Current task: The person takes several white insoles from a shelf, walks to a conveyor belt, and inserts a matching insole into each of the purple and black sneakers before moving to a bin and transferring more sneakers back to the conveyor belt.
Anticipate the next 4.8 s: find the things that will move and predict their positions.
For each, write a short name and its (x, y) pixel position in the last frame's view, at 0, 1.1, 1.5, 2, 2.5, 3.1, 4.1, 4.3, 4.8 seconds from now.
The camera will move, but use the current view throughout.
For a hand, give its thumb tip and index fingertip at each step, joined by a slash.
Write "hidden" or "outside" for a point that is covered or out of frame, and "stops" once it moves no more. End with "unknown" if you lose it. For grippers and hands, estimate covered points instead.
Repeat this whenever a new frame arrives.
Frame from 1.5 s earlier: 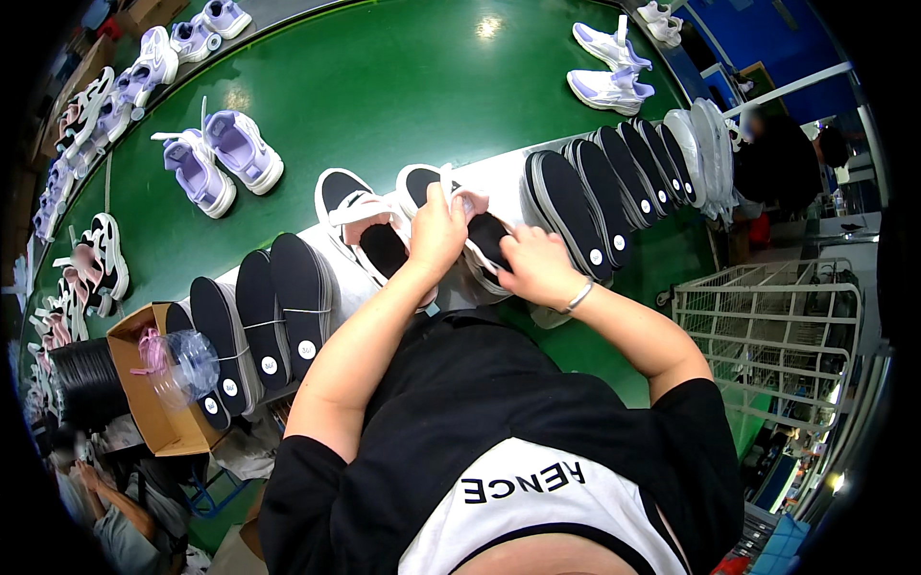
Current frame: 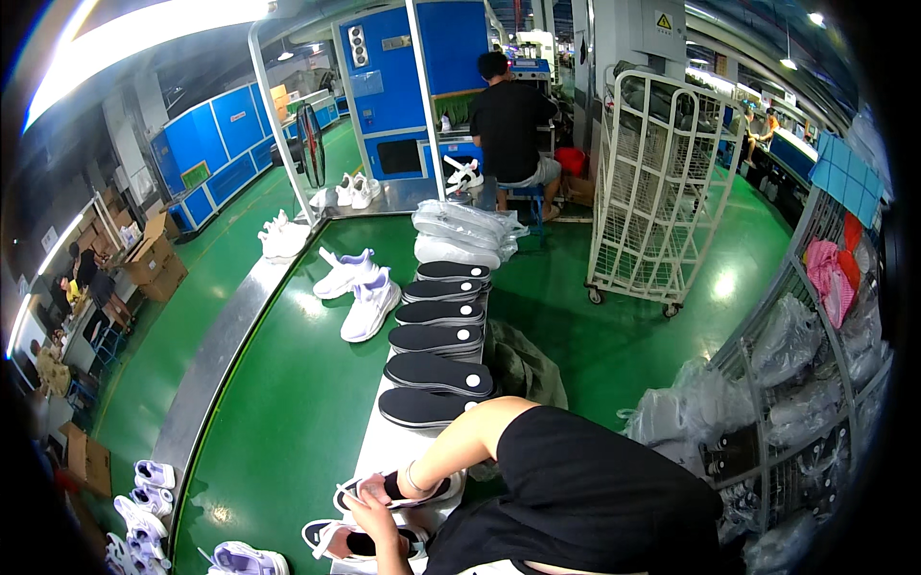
black and white strap sneaker: (396, 492) (397, 495) (402, 493) (401, 485) (390, 499) (281, 511) (285, 523) stops
black and white strap sneaker: (353, 540) (353, 540) (353, 540) (353, 540) (349, 543) (245, 536) (270, 557) stops
black insole: (394, 486) (408, 499) (399, 500) hidden hidden hidden hidden hidden hidden
purple and white strap sneaker: (371, 308) (371, 308) (371, 308) (371, 308) (371, 308) (371, 308) (371, 331) (370, 332) (295, 436)
purple and white strap sneaker: (347, 273) (347, 273) (347, 273) (347, 273) (347, 273) (347, 273) (334, 290) (334, 295) (289, 383)
left hand: (364, 491)/(352, 489) (366, 487)/(374, 484) (362, 503)/(344, 496) outside (408, 522)/(349, 519) (279, 515)/(252, 510) (416, 484)/(400, 477) (425, 487)/(409, 480) (365, 478)/(328, 491)
right hand: (413, 503)/(406, 499) (399, 482)/(400, 488) (401, 477)/(408, 484) (438, 465)/(431, 458) (431, 502)/(425, 493) (438, 501)/(438, 498) (371, 299)/(367, 292) (366, 303)/(365, 301) (326, 421)/(326, 416)

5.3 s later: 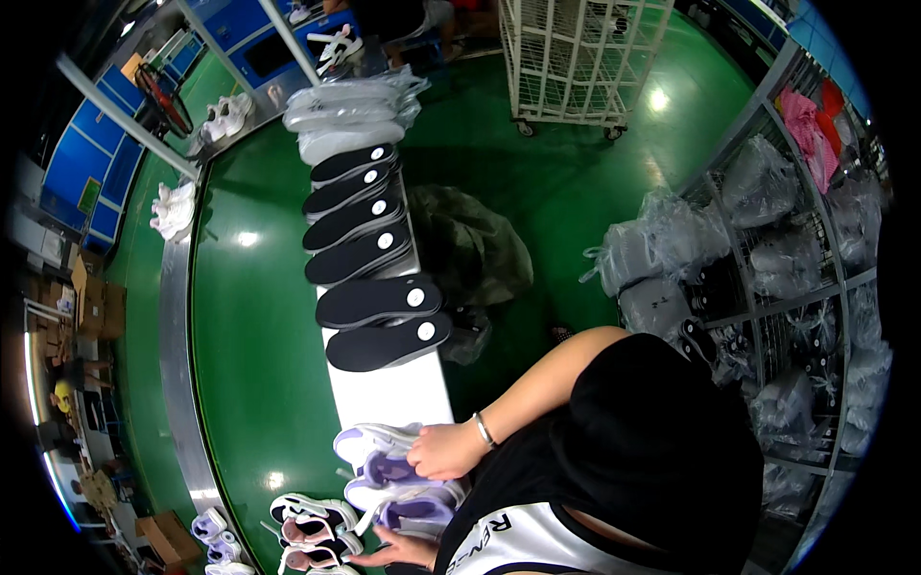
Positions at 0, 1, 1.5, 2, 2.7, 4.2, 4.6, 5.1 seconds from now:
large cardboard box of sneakers: hidden hidden hidden (800, 157) (800, 157) (812, 178) (815, 187) (818, 198)
left hand: (371, 522)/(346, 546) (577, 197)/(562, 184) (587, 101)/(586, 94) (653, 70)/(655, 69) (713, 99)/(711, 102) (781, 167)/(780, 168) (777, 158)/(776, 158) (779, 152)/(778, 151)
right hand: (439, 473)/(439, 466) (625, 212)/(626, 219) (643, 172)/(642, 180) (661, 94)/(659, 101) (725, 135)/(721, 137) (780, 175)/(780, 177) (777, 166)/(777, 167) (779, 161)/(779, 163)

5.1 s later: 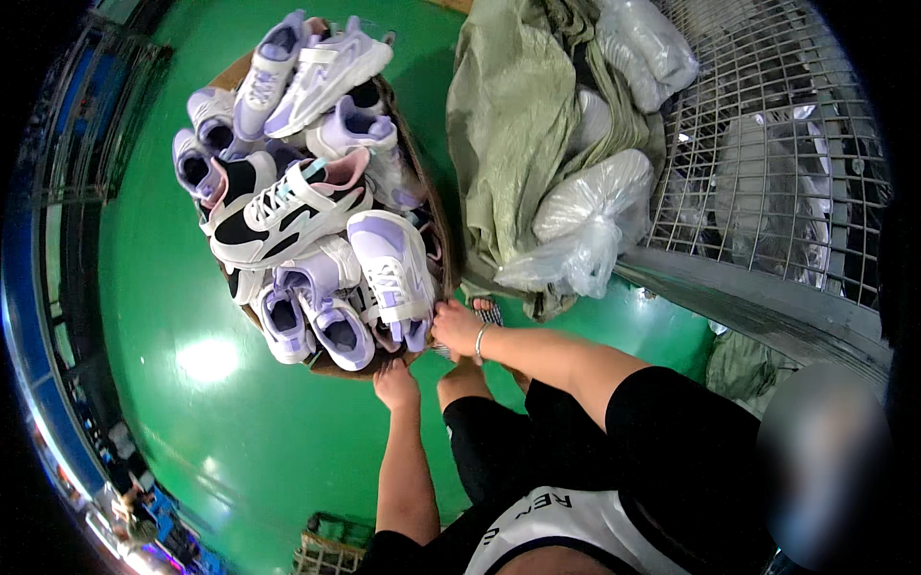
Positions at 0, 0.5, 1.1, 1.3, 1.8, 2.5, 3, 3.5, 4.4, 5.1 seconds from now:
large cardboard box of sneakers: (319, 208) (337, 215) (329, 235) (335, 236) (339, 259) (348, 281) (384, 266) (439, 312) (521, 393) (540, 419)
left hand: (402, 369)/(400, 371) (403, 371)/(402, 373) (417, 364)/(416, 365) (419, 363)/(415, 366) (424, 356)/(418, 361) (414, 344)/(412, 342) (491, 333)/(490, 330) (529, 400)/(527, 395) (611, 461)/(608, 458) (629, 482)/(624, 477)
right hand: (447, 341)/(446, 335) (448, 331)/(449, 329) (462, 334)/(465, 331) (464, 330)/(466, 327) (468, 322)/(467, 317) (472, 295)/(470, 291) (534, 269)/(534, 266) (574, 350)/(572, 345) (644, 425)/(640, 420) (683, 379)/(674, 380)

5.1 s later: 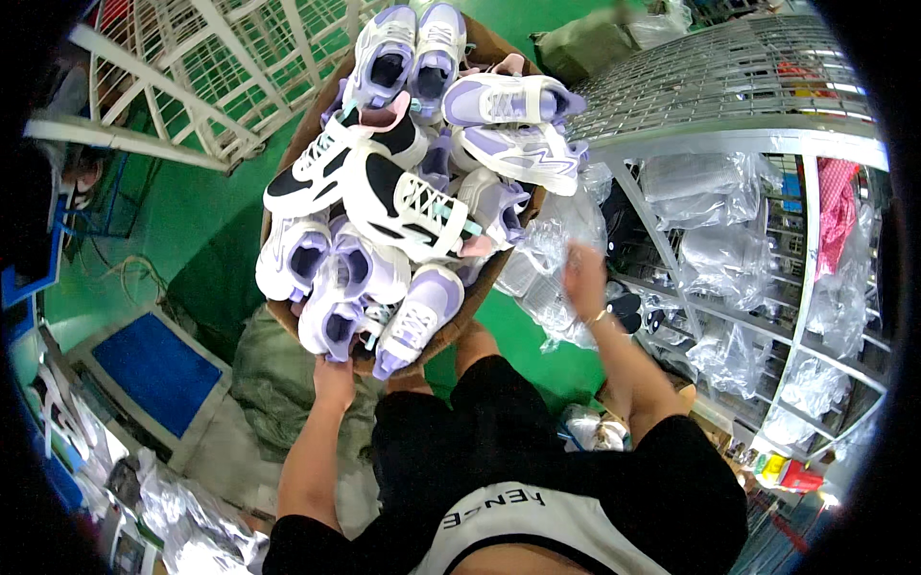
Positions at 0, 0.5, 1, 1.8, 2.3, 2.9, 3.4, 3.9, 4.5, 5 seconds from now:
large cardboard box of sneakers: (410, 194) (410, 194) (393, 205) stops
black and white laced sneaker: (410, 208) (410, 208) (410, 208) (382, 205) (334, 212) (425, 293) outside outside outside outside
black and white laced sneaker: (334, 158) (334, 158) (334, 158) (334, 158) (319, 157) (382, 214) outside outside outside outside
pair of purple and white sneakers: (515, 129) (515, 129) (515, 126) (510, 131) (512, 133) (548, 93) (411, 394) outside outside outside
left hand: (348, 367)/(349, 357) (385, 358)/(370, 354) (352, 340)/(334, 327) (454, 216)/(435, 192) (391, 153)/(381, 147) (430, 271)/(413, 250) outside outside outside outside
right hand: (565, 267)/(563, 256) (565, 179)/(566, 166) (578, 149)/(568, 139) (560, 146)/(551, 129) (551, 142)/(546, 131) (581, 107)/(571, 92) (392, 410)/(357, 405) outside outside outside

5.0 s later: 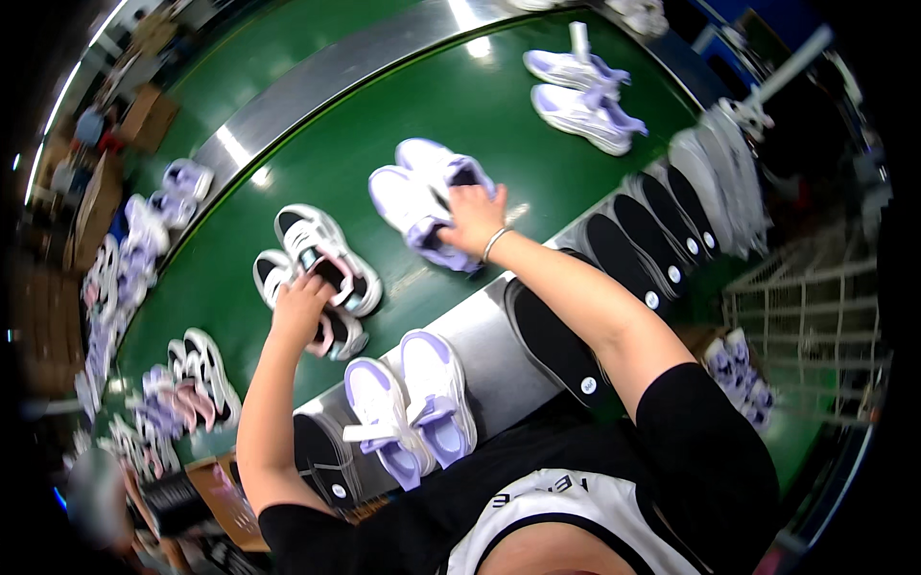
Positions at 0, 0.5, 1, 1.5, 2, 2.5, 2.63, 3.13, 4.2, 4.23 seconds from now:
black and white laced sneaker: (305, 305) (268, 372) stops
black and white laced sneaker: (330, 259) (284, 329) stops
pair of purple and white sneakers: (432, 201) (341, 288) stops
purple and white sneaker: (745, 349) (745, 349) (745, 349) (745, 349) (745, 349) (739, 345) (735, 341) (750, 335) (444, 168) (444, 167)
purple and white sneaker: (747, 385) (747, 385) (747, 385) (747, 385) (747, 385) (747, 385) (748, 381) (750, 366) (502, 174) (505, 177)
purple and white sneaker: (704, 397) (704, 397) (704, 397) (709, 400) (715, 419) (731, 412) (731, 412) (724, 405) (711, 136) (678, 125)
purple and white sneaker: (712, 436) (712, 436) (712, 436) (712, 436) (712, 436) (712, 436) (712, 436) (698, 429) (753, 174) (729, 162)
left hand: (316, 311)/(326, 296) (434, 258)/(450, 224) (715, 349)/(720, 338) (700, 364)/(697, 358) (721, 357)/(732, 348) (714, 346)/(717, 343) (710, 348)/(708, 342) (732, 355)/(729, 350) (475, 187)/(460, 186) (475, 189)/(459, 187)
right hand: (443, 233)/(454, 200) (673, 343)/(672, 332) (700, 434)/(699, 433) (694, 395)/(703, 383) (701, 408)/(701, 404) (716, 405)/(721, 392) (716, 394)/(722, 381) (726, 426)/(727, 416) (757, 192)/(752, 170) (739, 182)/(732, 163)

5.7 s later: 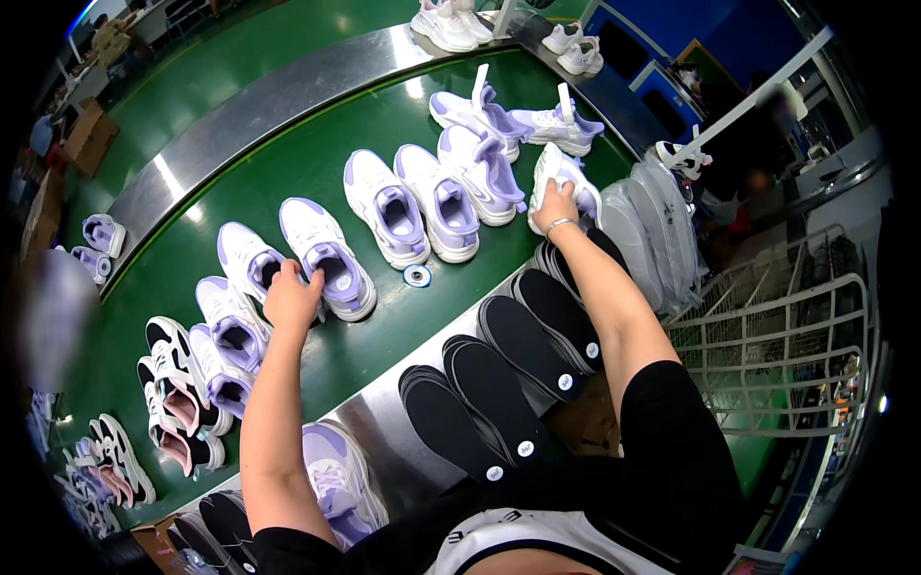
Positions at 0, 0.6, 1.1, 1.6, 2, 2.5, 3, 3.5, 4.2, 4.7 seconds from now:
purple and white strap sneaker: (299, 524) (299, 524) (299, 524) (322, 474) (342, 471) (347, 456) (353, 454) (364, 447) (365, 434) (365, 434)
black insole: hidden hidden (466, 446) (466, 446) (458, 413) (367, 528) (363, 492) (479, 457) (483, 403) hidden
left hand: (319, 274)/(294, 271) (314, 282)/(286, 272) (237, 518)/(222, 502) (343, 499)/(320, 490) (348, 482)/(313, 469) (315, 439)/(328, 440) (327, 442)/(327, 435) (347, 456)/(327, 430) (325, 522)/(302, 506) (398, 559)/(387, 550)
right hand: (536, 210)/(548, 181) (519, 181)/(523, 162) (532, 416)/(521, 403) (500, 444)/(499, 426) (463, 419)/(480, 395) (419, 526)/(423, 524) (386, 494)/(396, 492) (484, 457)/(491, 448) (492, 394)/(496, 376) (436, 503)/(418, 492)

